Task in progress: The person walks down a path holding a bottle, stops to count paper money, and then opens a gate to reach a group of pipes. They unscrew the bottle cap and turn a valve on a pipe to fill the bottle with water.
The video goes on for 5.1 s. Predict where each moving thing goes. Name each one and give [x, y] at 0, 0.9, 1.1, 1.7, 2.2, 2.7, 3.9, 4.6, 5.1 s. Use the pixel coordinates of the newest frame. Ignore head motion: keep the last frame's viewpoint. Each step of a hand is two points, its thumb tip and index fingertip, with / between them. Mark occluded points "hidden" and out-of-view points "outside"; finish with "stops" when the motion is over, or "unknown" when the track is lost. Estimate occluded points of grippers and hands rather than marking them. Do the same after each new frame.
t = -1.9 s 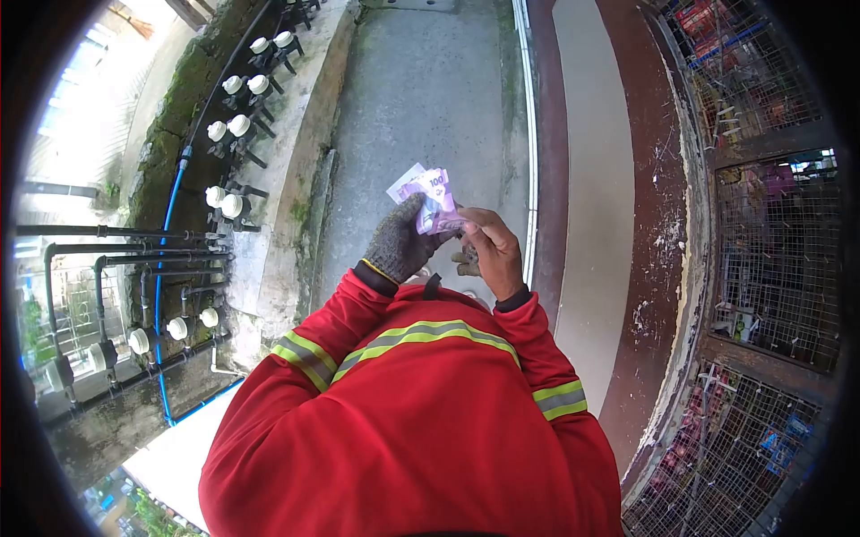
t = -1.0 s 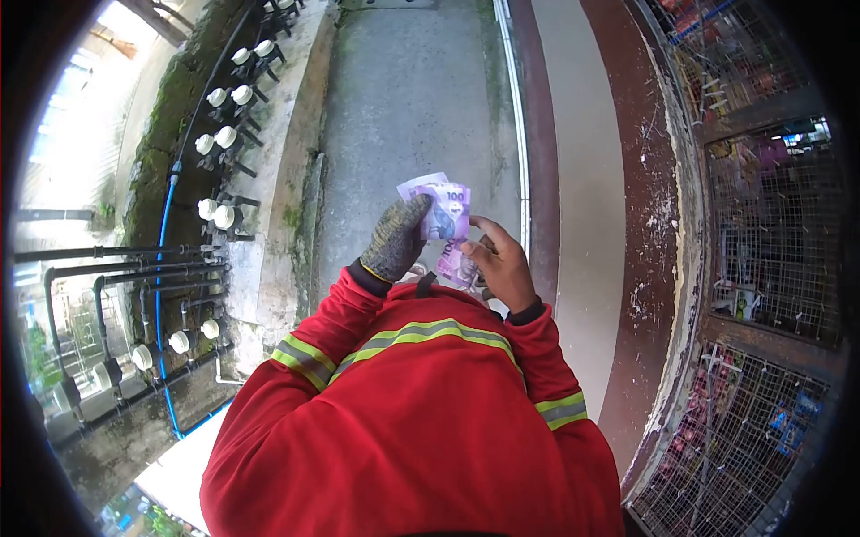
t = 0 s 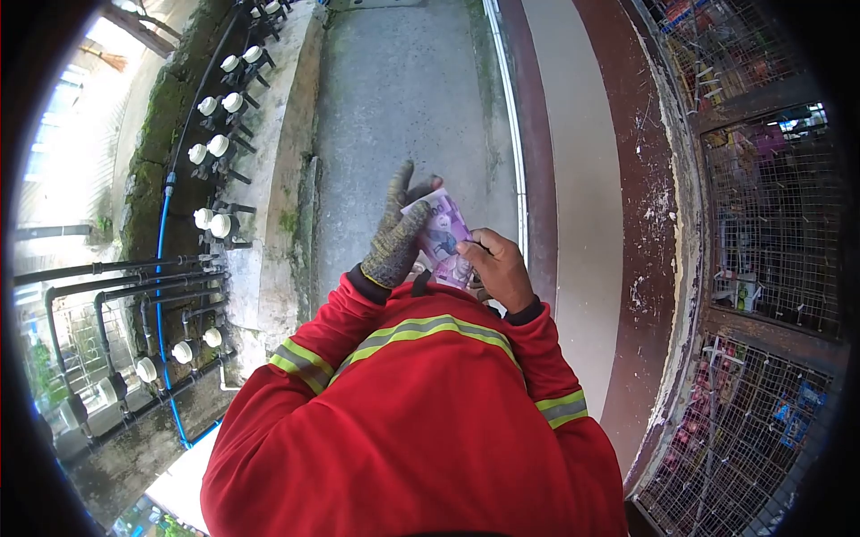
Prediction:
purple paper banknotes: [442, 235] [343, 242] hidden hidden hidden hidden hidden hidden hidden
grey knit work glove: [478, 287] [487, 265] [468, 278] hidden hidden hidden hidden hidden hidden
left hand: [422, 206]/[424, 174] [347, 247]/[351, 235] [360, 285]/[362, 275] [375, 297]/[383, 286] [391, 289]/[392, 270] [397, 281]/[396, 268] [394, 283]/[387, 278] [405, 296]/[400, 287] [400, 297]/[402, 285]
right hand: [462, 246]/[467, 251] [428, 278]/[427, 271] [417, 300]/[415, 291] [418, 294]/[417, 284] [437, 294]/[438, 280] [447, 288]/[447, 276] unknown

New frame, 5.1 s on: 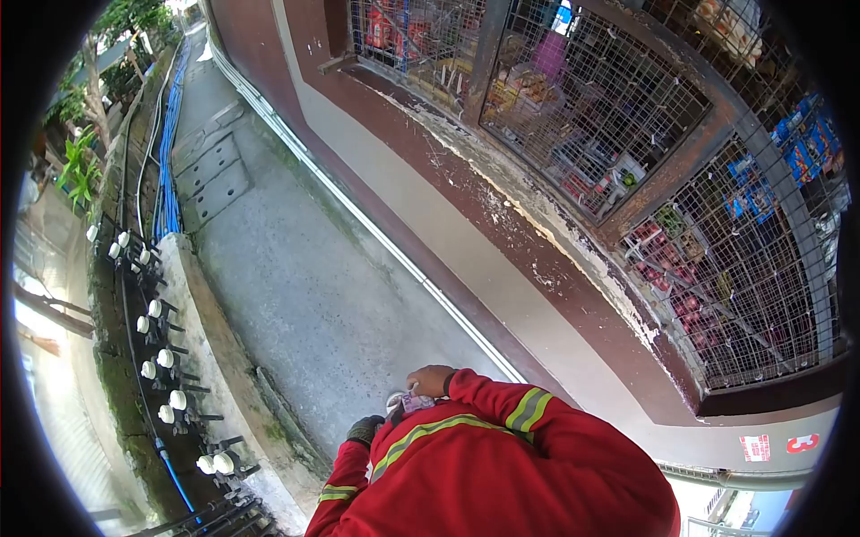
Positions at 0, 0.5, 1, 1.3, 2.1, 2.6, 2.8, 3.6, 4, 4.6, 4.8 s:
purple paper banknotes: hidden [399, 391] [406, 372] [395, 393] hidden hidden hidden hidden hidden hidden hidden
grey knit work glove: hidden hidden [445, 387] [479, 391] [514, 394] [546, 454] hidden hidden hidden hidden hidden
left hand: [387, 430]/[383, 420] [404, 398]/[398, 367] [400, 376]/[401, 370] [397, 391]/[395, 394] [425, 410]/[416, 411] [434, 414]/[423, 413] [437, 416]/[427, 414] [433, 423]/[427, 419] [434, 423]/[424, 421] [438, 436]/[427, 434] [435, 447]/[432, 441]
right hand: [413, 395]/[410, 388] [392, 379]/[389, 378] [413, 354]/[408, 344] [460, 367]/[460, 364] [511, 395]/[508, 386] [531, 447]/[524, 449] [519, 435]/[515, 434] [512, 391]/[501, 388] [519, 408]/[509, 401] [490, 468]/[481, 464] [510, 485]/[505, 479]

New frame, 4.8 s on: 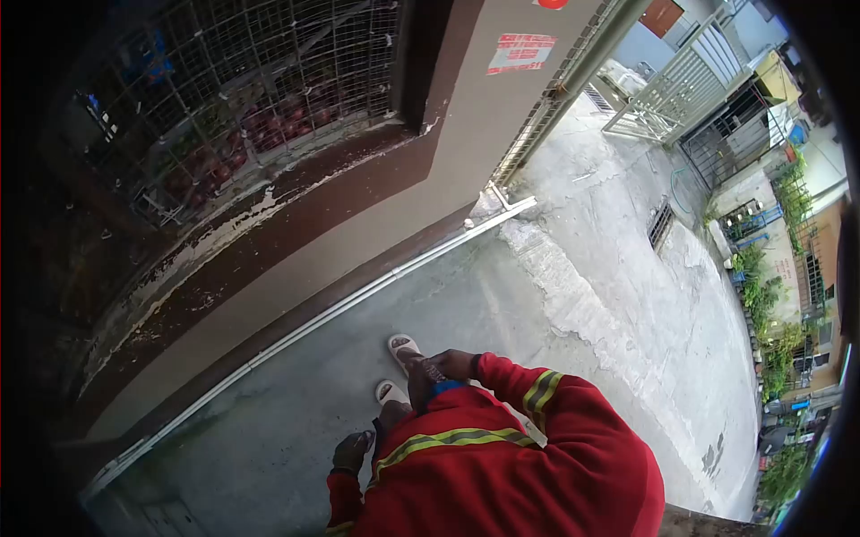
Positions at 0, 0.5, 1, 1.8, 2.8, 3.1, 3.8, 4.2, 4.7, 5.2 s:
left hand: [367, 439]/[366, 434] [431, 369]/[423, 367] [545, 271]/[540, 266] [619, 162]/[610, 163] [638, 74]/[637, 74] [640, 67]/[640, 66] [606, 49]/[603, 50] [612, 43]/[611, 44] [618, 44]/[618, 46] [620, 46]/[621, 48]
right hand: [432, 371]/[426, 372] [539, 347]/[534, 346] [590, 335]/[586, 334] [647, 200]/[645, 201] [645, 73]/[641, 77] [640, 67]/[637, 68] [629, 61]/[629, 62] [624, 78]/[624, 80] [629, 68]/[629, 70] [631, 63]/[634, 68]

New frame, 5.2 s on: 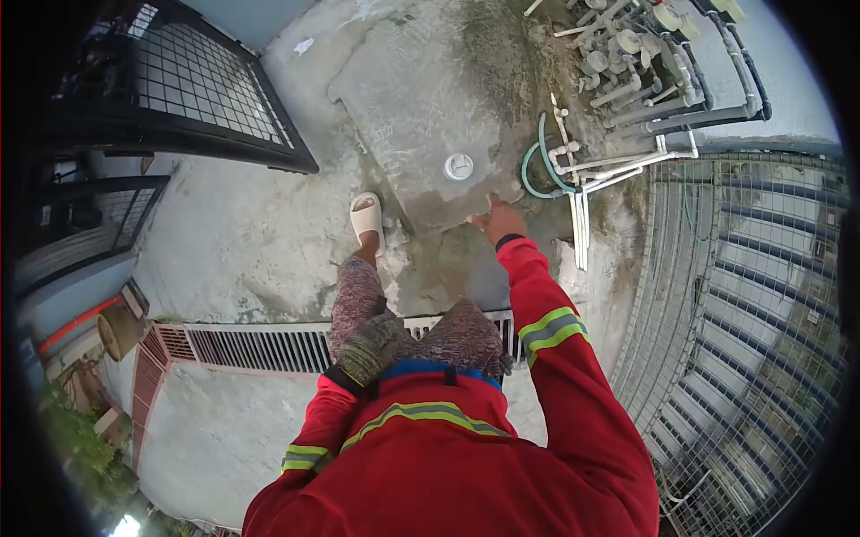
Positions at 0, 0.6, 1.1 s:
left hand: [394, 340]/[396, 323] [323, 239]/[326, 222] [354, 178]/[354, 159]
right hand: [472, 219]/[496, 195] [446, 167]/[468, 150] [457, 163]/[488, 153]

